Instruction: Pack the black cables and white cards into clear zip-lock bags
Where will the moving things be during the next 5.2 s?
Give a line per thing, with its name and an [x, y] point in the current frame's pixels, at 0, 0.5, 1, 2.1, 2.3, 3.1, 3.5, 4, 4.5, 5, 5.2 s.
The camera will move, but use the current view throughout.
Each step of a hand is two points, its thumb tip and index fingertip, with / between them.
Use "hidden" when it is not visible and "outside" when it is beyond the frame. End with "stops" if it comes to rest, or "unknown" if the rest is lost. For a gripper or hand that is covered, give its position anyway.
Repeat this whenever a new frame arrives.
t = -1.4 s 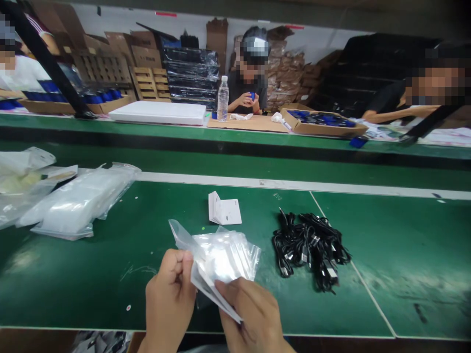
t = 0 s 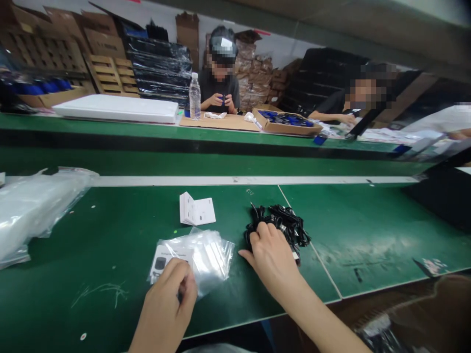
clear zip-lock bag: [173, 263] [173, 262] [169, 255] [167, 255] [169, 254] [173, 265] [181, 267] [188, 306] [186, 301] stops
white printed card: [169, 261] [169, 261] [168, 251] [165, 249] [168, 249] [170, 260] [177, 263] [184, 310] [185, 309] [190, 307] [191, 306]
coiled black cable: [256, 235] [210, 273] [197, 286] [212, 260] [197, 281] [192, 286] [184, 267] [178, 304] [175, 306] [180, 303] [182, 302]
left hand: [193, 273]/[193, 288] [192, 273]/[196, 280] [185, 273]/[191, 272] [178, 268]/[182, 275] [179, 271]/[185, 269] [180, 298]/[187, 301] [192, 302]/[199, 313] [193, 304]/[192, 274] [187, 280]/[184, 288] [176, 274]/[179, 289] [173, 271]/[177, 282]
right hand: [248, 247]/[253, 245] [211, 275]/[204, 277] [203, 281]/[194, 299] [204, 266]/[200, 254] [197, 281]/[186, 290] [200, 315]/[177, 307] [199, 279]/[202, 278] [196, 290]/[196, 296] [202, 273]/[205, 283] [211, 270]/[212, 286] [202, 273]/[203, 285]

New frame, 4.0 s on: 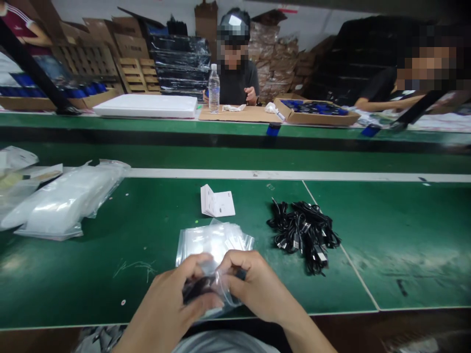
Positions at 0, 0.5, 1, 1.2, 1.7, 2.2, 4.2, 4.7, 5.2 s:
white printed card: [206, 293] [207, 293] [212, 291] [214, 291] [213, 307] [216, 299] hidden hidden hidden
left hand: [214, 289]/[212, 262] [209, 267]/[205, 273] [199, 260]/[201, 274] [196, 257]/[200, 267] [199, 267]/[207, 283] [202, 266]/[205, 275] unknown
right hand: [217, 277]/[218, 282] [223, 262]/[226, 272] [232, 260]/[233, 275] [223, 262]/[225, 273] [208, 277]/[205, 295] [226, 264]/[224, 275] [228, 252]/[224, 268] [209, 265]/[211, 278] [216, 265]/[217, 275]

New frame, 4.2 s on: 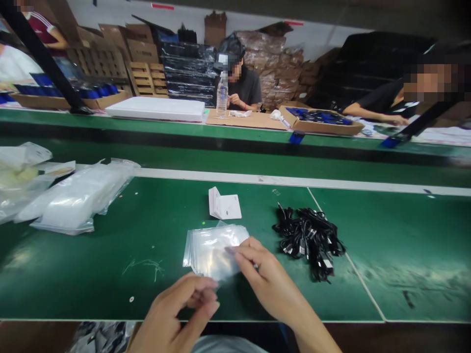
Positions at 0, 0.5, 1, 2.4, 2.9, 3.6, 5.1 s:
clear zip-lock bag: [219, 261] [222, 263] [226, 264] [224, 269] [227, 271] [217, 257] [201, 255]
right hand: [238, 253]/[233, 269] [222, 265]/[222, 278] [227, 265]/[226, 275] [230, 270]/[219, 277] [231, 274]/[220, 274] [229, 277]/[215, 273] [223, 196]/[225, 203]

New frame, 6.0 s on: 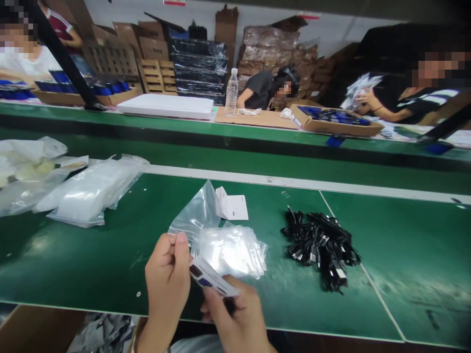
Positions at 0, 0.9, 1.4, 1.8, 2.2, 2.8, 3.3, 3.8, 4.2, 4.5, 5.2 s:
clear zip-lock bag: [197, 217] [215, 253] [205, 259] [215, 249] [216, 250] [213, 251] [217, 254] [220, 256] [218, 256] [221, 257] [228, 286]
white printed card: [213, 277] [219, 258] [201, 257] [214, 249] [215, 251] [212, 253] [212, 254] [217, 257] [216, 259] [218, 261] [225, 291]
coiled black cable: hidden hidden hidden hidden [324, 250] [245, 270] [236, 269] [227, 259] [225, 261] [223, 262] [224, 282]
left hand: [183, 234]/[187, 253] [223, 279]/[225, 290] [225, 287]/[230, 296] [227, 258]/[225, 272] [233, 260]/[228, 276] [230, 261]/[231, 267] [234, 281]/[241, 285] [236, 287]/[245, 294] [233, 280]/[239, 288] [233, 286]/[243, 293] [240, 301]/[236, 269]
right hand: [206, 292]/[199, 303] [238, 279]/[235, 301] [224, 274]/[218, 281] [267, 255]/[261, 239] [321, 245]/[322, 246] [262, 283]/[252, 281] [246, 279]/[247, 279] [244, 273]/[239, 261] [243, 274]/[234, 279] [241, 279]/[230, 272] [241, 282]/[240, 293]

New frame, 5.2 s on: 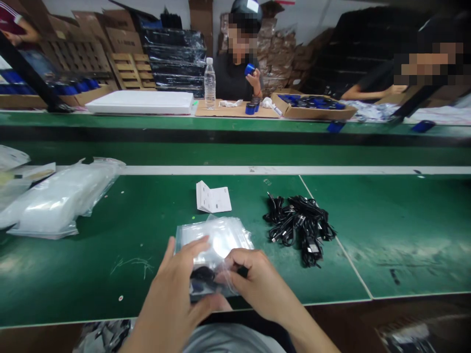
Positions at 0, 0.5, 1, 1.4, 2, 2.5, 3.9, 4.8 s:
clear zip-lock bag: [208, 277] [210, 271] [210, 280] [215, 278] [210, 281] [213, 286] hidden hidden
white printed card: [205, 282] [206, 280] [211, 286] [217, 288] [211, 288] [216, 293] hidden hidden
coiled black cable: [204, 275] [202, 275] [202, 280] [210, 281] [206, 278] [207, 286] hidden hidden
clear zip-lock bag: hidden hidden hidden hidden hidden hidden [210, 245] [197, 267]
left hand: [220, 289]/[215, 260] [203, 257]/[203, 258] [197, 255]/[198, 265] [207, 251]/[210, 261] [197, 254]/[205, 263] [209, 261]/[209, 271] [164, 302]/[165, 285] [179, 250]/[173, 243]
right hand: [222, 272]/[220, 282] [231, 260]/[232, 268] [233, 261]/[235, 273] [217, 261]/[217, 259] [221, 259]/[221, 267] [221, 261]/[220, 271] [217, 252]/[216, 231] [212, 262]/[208, 243]

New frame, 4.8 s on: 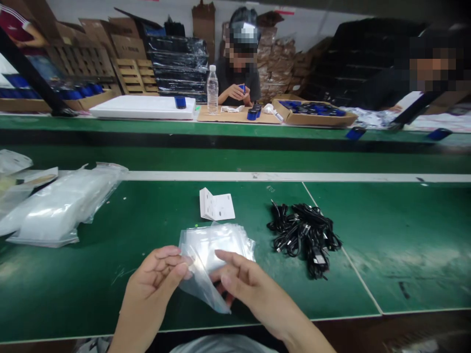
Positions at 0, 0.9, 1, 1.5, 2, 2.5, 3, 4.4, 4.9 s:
clear zip-lock bag: [202, 279] [204, 270] [206, 272] [206, 267] [190, 261] [190, 257] [179, 261] [158, 234] [187, 233]
white printed card: hidden hidden hidden hidden hidden hidden [212, 207] [189, 291] [203, 284]
left hand: [183, 260]/[176, 252] [196, 282]/[198, 268] [204, 282]/[210, 270] [203, 277]/[207, 274] [206, 273]/[212, 278] [200, 272]/[200, 287] [196, 268]/[196, 284] [157, 247]/[161, 259] [180, 261]/[184, 264]
right hand: [219, 275]/[213, 253] [202, 274]/[213, 277] [200, 272]/[206, 281] [207, 277]/[204, 284] [210, 274]/[202, 269] [223, 259]/[218, 268] [210, 201]/[214, 196] [168, 340]/[188, 284] [214, 287]/[206, 298]

